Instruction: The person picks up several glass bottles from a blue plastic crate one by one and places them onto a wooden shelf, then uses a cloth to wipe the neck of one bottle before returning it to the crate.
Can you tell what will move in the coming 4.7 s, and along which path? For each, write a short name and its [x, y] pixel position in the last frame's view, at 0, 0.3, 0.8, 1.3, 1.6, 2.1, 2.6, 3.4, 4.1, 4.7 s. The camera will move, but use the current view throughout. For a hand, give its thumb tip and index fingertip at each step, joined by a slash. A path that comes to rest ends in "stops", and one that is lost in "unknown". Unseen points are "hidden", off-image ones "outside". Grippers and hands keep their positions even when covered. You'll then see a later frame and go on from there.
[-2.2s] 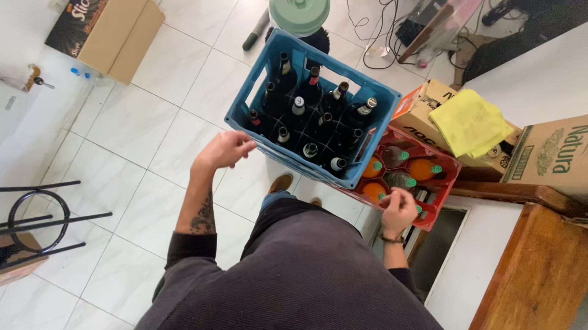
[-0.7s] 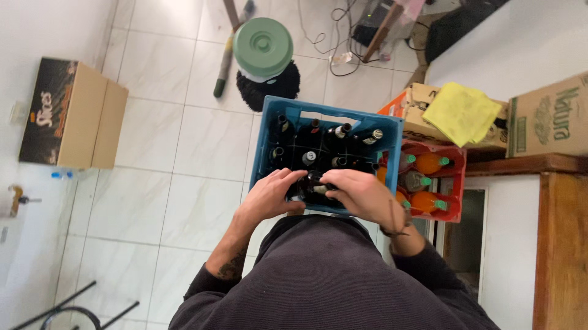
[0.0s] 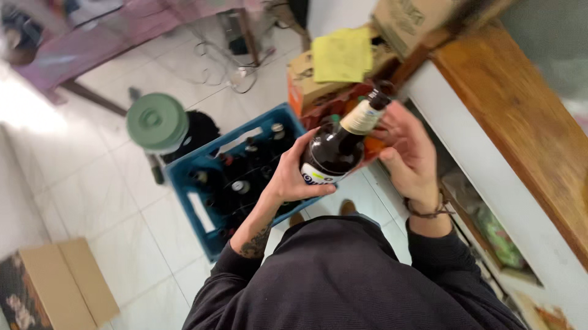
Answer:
brown Quilmes bottle with blue and white label: [338, 147] [421, 145] [513, 108] [516, 34] [521, 15] [518, 15] [511, 22] stops
left hand: [335, 192]/[319, 130] [420, 184]/[411, 117] [523, 140]/[511, 89] [524, 64]/[513, 21] [525, 40]/[519, 1] [527, 35]/outside [493, 68]/[485, 35] [463, 163]/[462, 159] [400, 200]/[397, 195] [290, 219]/[292, 215]
right hand: [382, 152]/[397, 100] [405, 188]/[425, 147] [511, 199]/[518, 177] [525, 183]/[530, 172] [520, 157]/[523, 152] [510, 138]/[512, 134] [504, 144]/[507, 139] [486, 170]/[483, 158] [419, 203]/[407, 193] [310, 211]/[302, 209]

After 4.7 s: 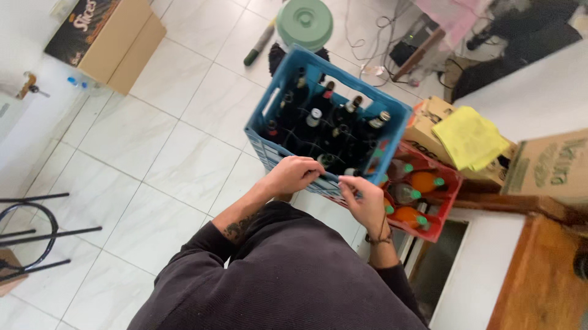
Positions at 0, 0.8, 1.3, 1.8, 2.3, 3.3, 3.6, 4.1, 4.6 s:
brown Andes bottle with red and white label: [275, 133] [274, 133] [273, 124] [337, 132] [376, 183] [496, 298] [534, 283] [582, 262] [574, 256]
left hand: [319, 174]/[324, 174] [260, 150]/[272, 147] [265, 131]/[270, 116] [317, 150]/[311, 104] [364, 206]/[384, 155] outside/[521, 294] [539, 319]/[577, 284] [587, 290]/outside outside
right hand: [339, 185]/[336, 178] [270, 135]/[272, 123] [280, 125]/[285, 112] [381, 126]/[381, 117] [365, 201]/[402, 179] outside outside outside outside

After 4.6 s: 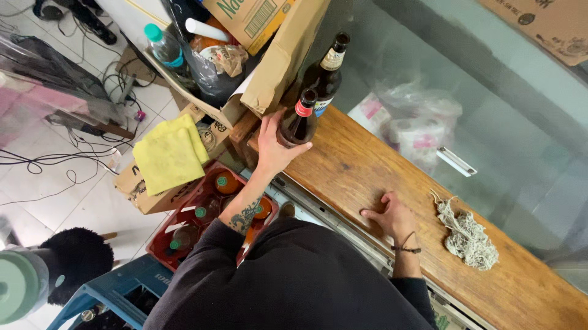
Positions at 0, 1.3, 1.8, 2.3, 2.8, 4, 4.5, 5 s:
left hand: [310, 146]/[285, 109] [300, 234]/[300, 226] [269, 299]/[264, 285] outside outside outside outside outside
right hand: [361, 213]/[381, 203] [356, 206]/[364, 208] [357, 196]/[362, 197] [259, 276]/[262, 268] outside outside outside outside

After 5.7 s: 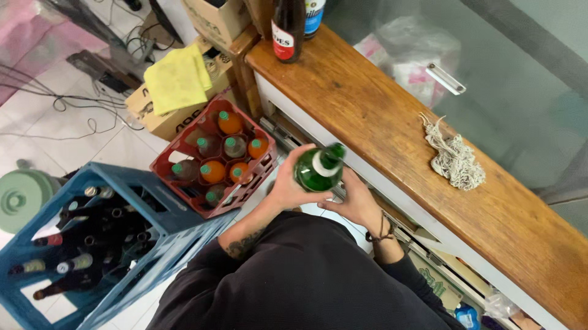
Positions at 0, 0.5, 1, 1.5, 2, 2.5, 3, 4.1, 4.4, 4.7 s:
green Stella Artois bottle: [319, 169] [342, 136] [357, 73] [351, 48] [346, 40] [339, 26] stops
left hand: [333, 195]/[312, 143] [345, 148]/[340, 98] [311, 92]/[308, 73] [308, 87]/[307, 75] [310, 89]/[309, 82] [308, 97]/[307, 91] [306, 116]/[304, 111] [253, 210]/[246, 204] [213, 233]/[206, 229] [149, 252]/[141, 251]
right hand: [319, 204]/[328, 167] [323, 147]/[346, 119] [328, 80]/[355, 69] [323, 55]/[348, 45] [316, 49]/[343, 39] [317, 59]/[344, 38] [323, 119]/[324, 110] [276, 204]/[273, 203] [237, 217]/[233, 217] [189, 242]/[190, 244]

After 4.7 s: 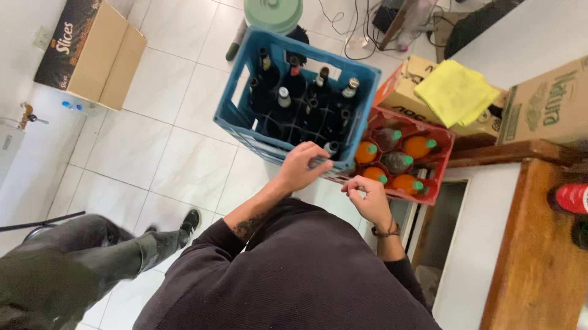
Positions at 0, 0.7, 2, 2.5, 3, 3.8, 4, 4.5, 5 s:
brown bottle with tan neck label: [311, 108] [312, 109] [356, 149] [418, 223] [450, 291] [539, 277] [564, 266] [569, 250] [572, 243]
left hand: [333, 164]/[329, 156] [289, 138]/[287, 135] [336, 155]/[342, 116] [412, 224]/[432, 201] [436, 315]/[474, 278] [531, 270]/[563, 243] [550, 247]/[566, 235] [557, 233]/[566, 230] [554, 229]/[560, 228]
right hand: [347, 190]/[346, 192] [303, 116]/[318, 95] [375, 159]/[385, 151] [410, 260]/[454, 237] [436, 307]/[480, 301] [527, 278]/[566, 291] [555, 262]/[587, 278] [566, 243]/outside [576, 230]/outside

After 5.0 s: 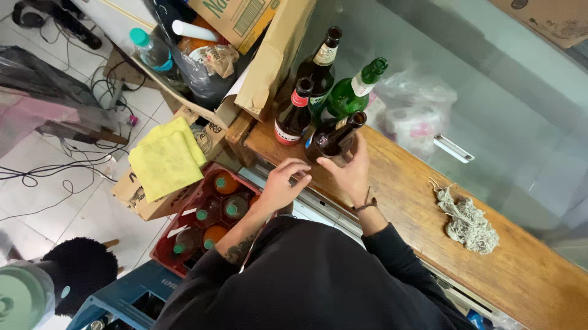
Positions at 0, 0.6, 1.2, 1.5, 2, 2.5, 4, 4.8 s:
brown bottle with tan neck label: [334, 139] [327, 119] stops
left hand: [310, 175]/[310, 169] [302, 190]/[302, 184] [300, 255]/[300, 249] [283, 301]/[280, 296] outside outside outside outside
right hand: [315, 159]/[350, 129] [319, 179]/[342, 152] [310, 248]/[308, 239] [299, 288]/[294, 278] [252, 323]/[248, 314] outside outside outside

